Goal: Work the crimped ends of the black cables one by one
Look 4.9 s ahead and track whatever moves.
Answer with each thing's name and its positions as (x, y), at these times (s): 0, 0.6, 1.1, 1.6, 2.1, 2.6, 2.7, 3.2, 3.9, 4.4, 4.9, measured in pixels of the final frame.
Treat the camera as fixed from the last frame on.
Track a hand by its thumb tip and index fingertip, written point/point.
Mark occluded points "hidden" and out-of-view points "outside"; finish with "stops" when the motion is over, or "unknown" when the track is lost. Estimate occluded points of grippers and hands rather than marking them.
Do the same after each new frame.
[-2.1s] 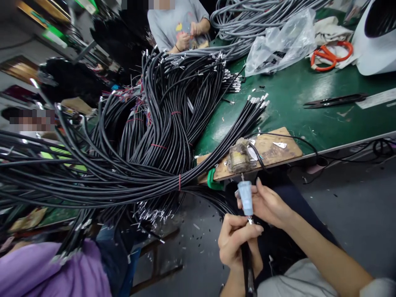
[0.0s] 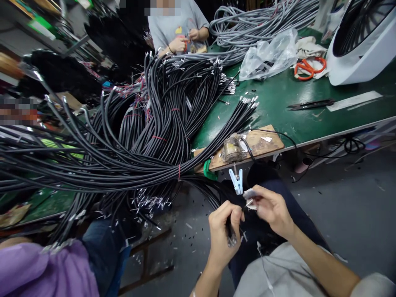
left hand: (238, 206)/(242, 224) (244, 212)/(243, 218) (244, 210)/(239, 212) (242, 200)/(242, 202) (249, 210)/(252, 210) (247, 212)/(248, 212) (245, 211)/(245, 213) (252, 214)/(254, 216) (252, 213)/(255, 215) (245, 210)/(248, 212) (237, 207)/(239, 217)
right hand: (250, 203)/(245, 201) (243, 204)/(244, 208) (240, 171)/(237, 185) (239, 166)/(231, 181) (253, 222)/(250, 217) (255, 204)/(252, 212) (252, 203)/(247, 210) (253, 200)/(260, 211) (252, 200)/(263, 212) (249, 200)/(248, 206) (245, 201)/(242, 202)

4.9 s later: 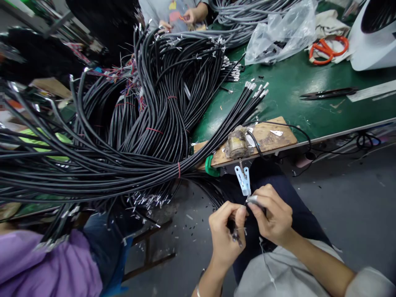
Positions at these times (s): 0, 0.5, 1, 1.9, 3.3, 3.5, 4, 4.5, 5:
left hand: (243, 208)/(246, 219) (252, 211)/(252, 216) (247, 209)/(250, 218) (246, 212)/(247, 217) (249, 213)/(246, 218) (243, 211)/(242, 215) (248, 205)/(248, 211) (257, 213)/(254, 212) (247, 208)/(250, 207)
right hand: (252, 203)/(249, 204) (256, 198)/(257, 189) (259, 197)/(253, 194) (257, 185)/(262, 189) (247, 184)/(252, 194) (239, 169)/(244, 182) (254, 162)/(244, 179) (253, 212)/(251, 212) (255, 200)/(252, 204)

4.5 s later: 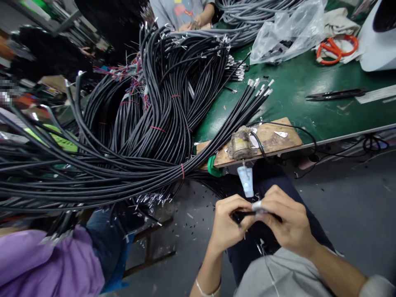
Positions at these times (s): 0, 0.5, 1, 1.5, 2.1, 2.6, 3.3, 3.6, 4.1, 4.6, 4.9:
black cable bundle with red band: (183, 171) (184, 173) (184, 173) (184, 173) (187, 177) (184, 177) (170, 166) (199, 137) (202, 141) (184, 141) (182, 140)
left hand: (259, 215)/(257, 214) (250, 210)/(252, 209) (252, 211)/(252, 218) (247, 211)/(252, 221) (255, 219)/(252, 219) (231, 258)/(234, 249) unknown
right hand: (256, 215)/(254, 214) (257, 202)/(255, 206) (251, 202)/(258, 209) (253, 203)/(250, 206) (253, 211)/(252, 212) (208, 195)/(214, 199) (176, 201)/(167, 210) (193, 168)/(183, 175) (247, 200)/(256, 175) (203, 191)/(201, 183) (249, 200)/(242, 199)

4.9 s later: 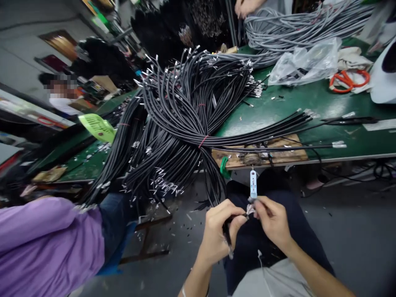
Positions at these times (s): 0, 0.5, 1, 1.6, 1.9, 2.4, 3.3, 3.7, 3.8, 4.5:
left hand: (244, 216)/(246, 220) (248, 211)/(250, 221) (252, 228)/(262, 229) (252, 210)/(262, 210) (254, 208)/(263, 208) (243, 235)/(244, 218) (251, 210)/(255, 210) (247, 205)/(251, 213) (247, 206)/(248, 220) (250, 205)/(248, 213)
right hand: (252, 203)/(246, 202) (254, 211)/(251, 215) (252, 215)/(259, 221) (254, 172)/(246, 188) (262, 171)/(249, 188) (268, 195)/(265, 201) (259, 205)/(258, 215) (256, 201)/(252, 203) (260, 201)/(252, 200) (263, 202)/(268, 206)

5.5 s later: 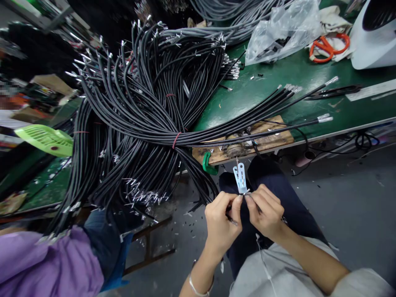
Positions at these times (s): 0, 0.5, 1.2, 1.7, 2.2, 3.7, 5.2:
left hand: (238, 197)/(241, 206) (238, 199)/(239, 214) (235, 197)/(239, 211) (245, 218)/(239, 221) (238, 203)/(233, 210) (238, 200)/(241, 199) (239, 204)/(237, 209)
right hand: (247, 198)/(244, 206) (242, 200)/(243, 212) (255, 191)/(246, 197) (242, 207)/(249, 222) (240, 165)/(233, 179) (247, 196)/(245, 207) (249, 201)/(248, 186)

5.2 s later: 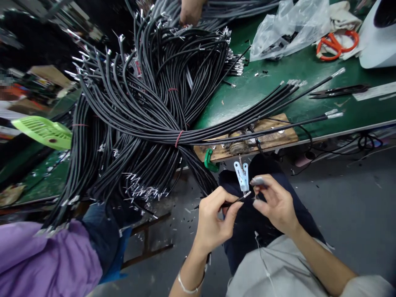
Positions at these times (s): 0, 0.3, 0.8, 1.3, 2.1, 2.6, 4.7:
black cable bundle with red band: (179, 139) (179, 138) (179, 138) (180, 138) (179, 138) (179, 133) (194, 150)
light blue clothespin clip: (242, 176) (242, 176) (242, 176) (242, 176) (241, 177) hidden (254, 165)
left hand: (240, 201)/(239, 207) (238, 199)/(240, 205) (237, 196)/(237, 210) (241, 210)/(240, 216) (238, 200)/(239, 206) (283, 159)/(286, 114) (264, 233)/(264, 226)
right hand: (250, 199)/(250, 184) (247, 193)/(246, 198) (243, 197)/(242, 205) (246, 170)/(250, 185) (251, 161)/(242, 175) (257, 184)/(253, 193) (237, 192)/(237, 191)

